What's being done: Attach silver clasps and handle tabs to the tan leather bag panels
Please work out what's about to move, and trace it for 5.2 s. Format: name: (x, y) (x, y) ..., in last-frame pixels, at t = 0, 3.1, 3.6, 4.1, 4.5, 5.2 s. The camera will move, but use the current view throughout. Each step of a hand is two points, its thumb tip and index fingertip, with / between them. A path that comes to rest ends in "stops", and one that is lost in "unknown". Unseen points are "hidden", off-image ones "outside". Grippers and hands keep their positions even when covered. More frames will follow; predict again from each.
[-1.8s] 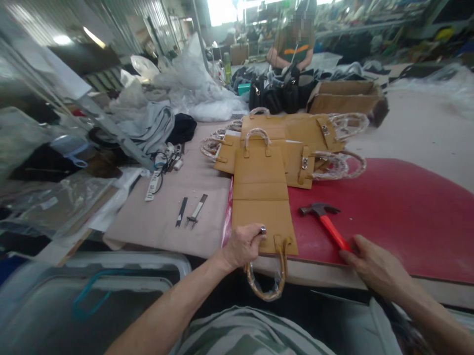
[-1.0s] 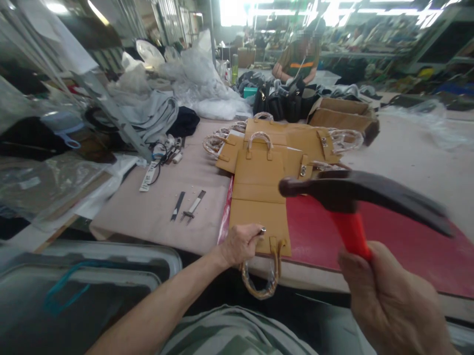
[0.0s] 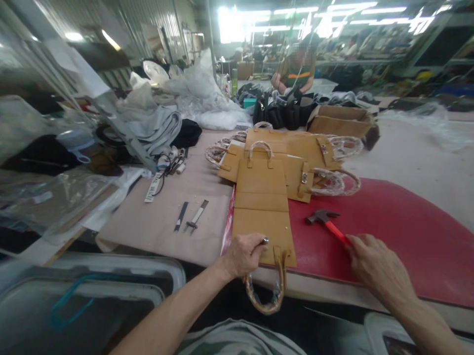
tan leather bag panel with handles: (262, 209) (262, 209) (271, 158) (273, 157) (274, 197) (268, 210)
thin round steel punch: (265, 241) (215, 215) stops
left hand: (264, 247)/(265, 249) (202, 208)/(205, 210) (270, 183)/(265, 181) (269, 195)/(272, 196) (280, 284)/(282, 283) (282, 321)/(284, 314)

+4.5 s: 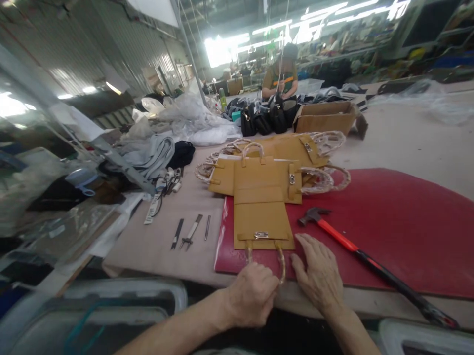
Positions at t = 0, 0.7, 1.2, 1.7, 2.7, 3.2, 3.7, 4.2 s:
tan leather bag panel with handles: (259, 201) (255, 216) (257, 212) stops
silver two-prong punch: (193, 231) (193, 231) (193, 231) (195, 224) (207, 246) (215, 243) (218, 243) (226, 241)
left hand: (272, 291)/(274, 290) (276, 333)/(279, 325) (228, 259)/(231, 261) (190, 235)/(188, 236) (219, 250)/(222, 244) (228, 249)/(230, 243) (230, 249)/(233, 244) (235, 248)/(237, 246)
right hand: (296, 252)/(295, 235) (265, 267)/(265, 242) (264, 263)/(265, 238) stops

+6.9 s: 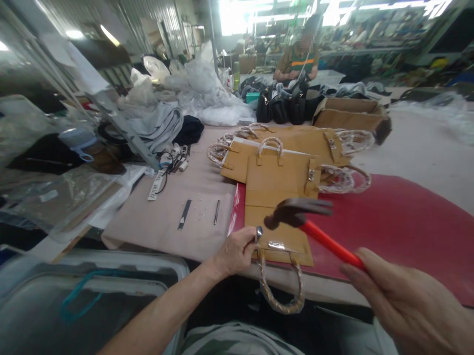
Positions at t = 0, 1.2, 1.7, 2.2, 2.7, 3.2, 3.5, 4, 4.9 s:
red-handled claw hammer: hidden (363, 257) (363, 257) (363, 257) (363, 257) (363, 257) (363, 257) (363, 257) (388, 262)
silver two-prong punch: (258, 233) (250, 238) (274, 224) (281, 229) (286, 231) (283, 228) (284, 229) (291, 237) (306, 238)
left hand: (255, 243)/(261, 243) (256, 241)/(259, 238) (288, 234)/(287, 231) (293, 239)/(294, 236) (295, 241)/(300, 239) (293, 241)/(296, 239) (293, 240)/(296, 239) (298, 245)/(303, 242) (299, 250)/(305, 252)

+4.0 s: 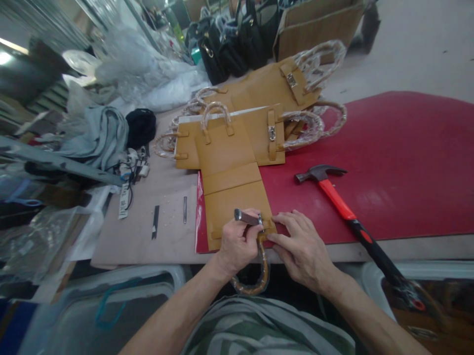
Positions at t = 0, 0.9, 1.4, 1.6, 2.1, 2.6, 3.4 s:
red-handled claw hammer: (344, 209) (357, 217) (456, 240) (332, 253) (373, 204) (352, 205) (352, 205)
silver two-prong punch: (248, 218) (236, 237) (238, 234) (234, 240) (235, 233) (239, 237) (156, 207)
left hand: (257, 224)/(261, 220) (261, 228)/(265, 230) (261, 227)/(264, 230) (261, 227)/(264, 231) (260, 228)/(265, 229) (263, 229)/(269, 225) (177, 213)/(178, 217)
right hand: (280, 243)/(268, 239) (342, 214)/(358, 229) (370, 282)/(395, 308) (360, 280)/(382, 299) (356, 221)/(380, 249) (282, 227)/(277, 210) (267, 236)/(263, 220)

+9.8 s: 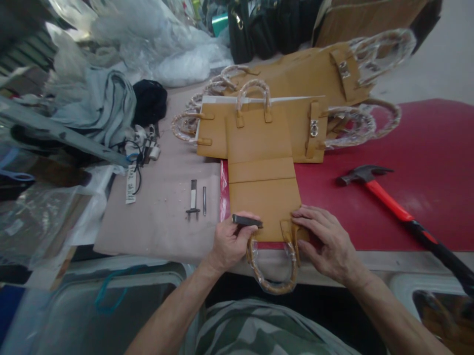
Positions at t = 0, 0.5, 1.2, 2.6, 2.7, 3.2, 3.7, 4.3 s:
red-handled claw hammer: (397, 209) (397, 209) (397, 209) (399, 230) (388, 235) (345, 258) (399, 242) (376, 221)
flat black notched punch: (247, 221) (246, 216) (256, 216) (253, 237) (254, 234) (253, 240) (254, 235) (263, 241)
left hand: (254, 224)/(257, 221) (251, 224)/(252, 219) (257, 224)/(261, 221) (262, 229)/(265, 227) stops
right hand: (298, 237)/(293, 222) (298, 237)/(292, 221) (298, 237)/(293, 221) (394, 237)/(399, 251) unknown

